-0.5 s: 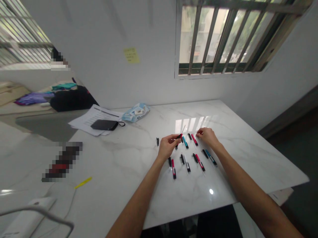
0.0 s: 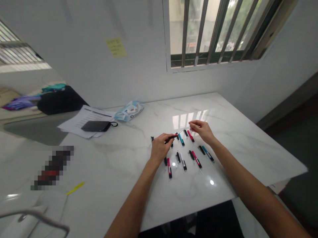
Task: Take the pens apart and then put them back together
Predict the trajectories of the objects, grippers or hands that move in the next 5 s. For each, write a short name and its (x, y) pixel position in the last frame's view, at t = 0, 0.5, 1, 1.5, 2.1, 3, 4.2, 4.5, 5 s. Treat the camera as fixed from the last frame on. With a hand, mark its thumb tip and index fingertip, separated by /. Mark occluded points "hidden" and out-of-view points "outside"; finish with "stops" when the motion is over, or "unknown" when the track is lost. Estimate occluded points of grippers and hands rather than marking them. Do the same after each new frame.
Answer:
black pen grip section: (168, 139) (169, 139) (169, 139) (180, 135) (189, 127) (182, 134) stops
left hand: (174, 139)/(176, 136) (174, 139)/(176, 136) (175, 139)/(177, 136) (180, 141)/(180, 137) (170, 136)/(172, 134) (174, 138)/(176, 137) stops
right hand: (190, 125)/(190, 124) (187, 128)/(188, 124) (186, 131)/(186, 126) (182, 136)/(182, 133) (188, 130)/(187, 125) (182, 135)/(182, 133) (183, 135)/(185, 137) stops

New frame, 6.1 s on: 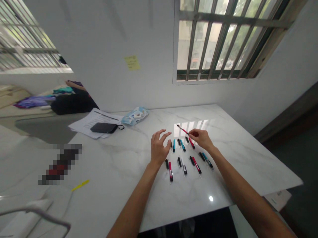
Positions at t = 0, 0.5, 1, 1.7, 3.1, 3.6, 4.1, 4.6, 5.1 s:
red pen barrel with black end: (183, 130) (189, 124) stops
black pen grip section: (187, 140) (187, 140) (187, 140) (188, 137) (172, 143) (172, 145) (172, 145) (170, 141) (169, 138)
left hand: (169, 141)/(172, 134) (164, 143)/(167, 139) (164, 143)/(169, 139) (168, 143)/(171, 140) (175, 145)/(172, 139) (176, 146)/(174, 141) (176, 146)/(174, 141) (172, 141)/(169, 137) (174, 142)/(171, 137)
right hand: (189, 135)/(189, 135) (192, 129)/(191, 129) (196, 146)/(188, 135) (189, 141)/(183, 132) (177, 144)/(177, 141) (177, 143)/(176, 142) (177, 144)/(178, 148) (179, 143)/(179, 149) (195, 148)/(188, 134)

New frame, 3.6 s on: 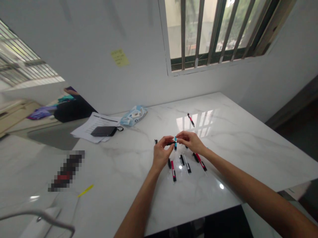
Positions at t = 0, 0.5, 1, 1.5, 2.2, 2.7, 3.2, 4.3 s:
red pen barrel with black end: (193, 137) (193, 137) (193, 137) (194, 137) (175, 143) (174, 143) (171, 138) (175, 143)
black pen grip section: (171, 143) (172, 143) (169, 138) (167, 136) (171, 138) (171, 138) (169, 138) (169, 145)
left hand: (175, 144)/(173, 138) (176, 144)/(174, 138) (171, 139)/(168, 135) (172, 140)/(170, 134) (175, 142)/(175, 138) (175, 142)/(175, 139) (173, 140)/(173, 138) (178, 145)/(178, 141)
right hand: (176, 141)/(176, 139) (176, 142)/(179, 145) (178, 141)/(179, 147) (197, 143)/(188, 129) (179, 151)/(171, 132) (177, 152)/(170, 134) (191, 138)/(190, 137) (180, 140)/(177, 137)

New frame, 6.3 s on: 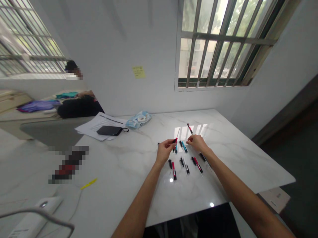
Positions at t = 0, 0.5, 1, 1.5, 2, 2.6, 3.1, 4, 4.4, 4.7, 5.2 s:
black pen grip section: (171, 143) (170, 146) (171, 146) (172, 147) (180, 145) (190, 137) (186, 140) (183, 144) stops
left hand: (177, 143)/(177, 141) (175, 144)/(177, 142) (176, 145)/(178, 143) (177, 145)/(179, 143) (181, 147)/(182, 145) (171, 144)/(173, 143) (174, 145)/(175, 144) stops
right hand: (188, 141)/(188, 141) (188, 137)/(187, 134) (190, 136)/(191, 134) (188, 138)/(188, 134) (182, 147)/(181, 145) (189, 139)/(187, 136) (186, 142)/(185, 139) (185, 145)/(184, 144) (185, 142)/(184, 146) (185, 144)/(185, 144) (184, 144)/(185, 147)

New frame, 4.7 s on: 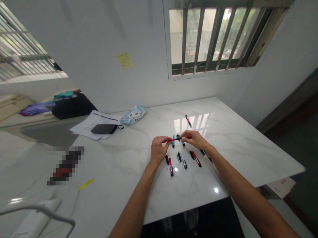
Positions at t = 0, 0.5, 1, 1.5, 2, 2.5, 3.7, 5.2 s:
red pen barrel with black end: (170, 140) (170, 141) (170, 141) (170, 142) (171, 142) (169, 142) (172, 134) (190, 119)
black pen grip section: (179, 139) (179, 139) (179, 139) (179, 140) (179, 140) (177, 141) (181, 136) (192, 124)
left hand: (171, 141)/(172, 140) (171, 142)/(172, 139) (172, 142)/(172, 140) (172, 142)/(172, 140) (172, 143)/(173, 140) (173, 142)/(173, 136) (164, 136)/(166, 129) (161, 139)/(161, 135)
right hand: (181, 139)/(181, 139) (179, 139)/(182, 142) (179, 138)/(183, 140) (181, 137)/(183, 140) (180, 140)/(183, 142) (178, 140)/(181, 144) (180, 137)/(180, 137) (194, 124)/(193, 122)

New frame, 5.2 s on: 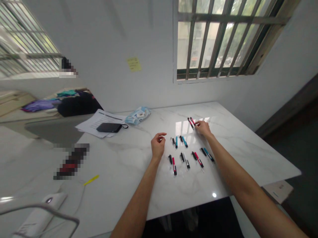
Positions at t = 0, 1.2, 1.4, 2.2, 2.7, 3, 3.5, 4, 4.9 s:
black pen grip section: (181, 139) (181, 139) (181, 139) (167, 136) (169, 138) (172, 139) stops
left hand: (165, 139)/(166, 135) (167, 140)/(169, 136) (167, 140)/(170, 136) (171, 137)/(167, 136) (172, 139)/(172, 138) (175, 141)/(175, 139) (176, 141)/(175, 139) stops
right hand: (196, 126)/(195, 124) (184, 142)/(178, 134) (183, 142)/(177, 134) (176, 138)/(173, 129) (178, 135)/(178, 132) (178, 139)/(177, 135) (177, 140)/(176, 137) (177, 138)/(179, 142) (177, 138)/(180, 147)

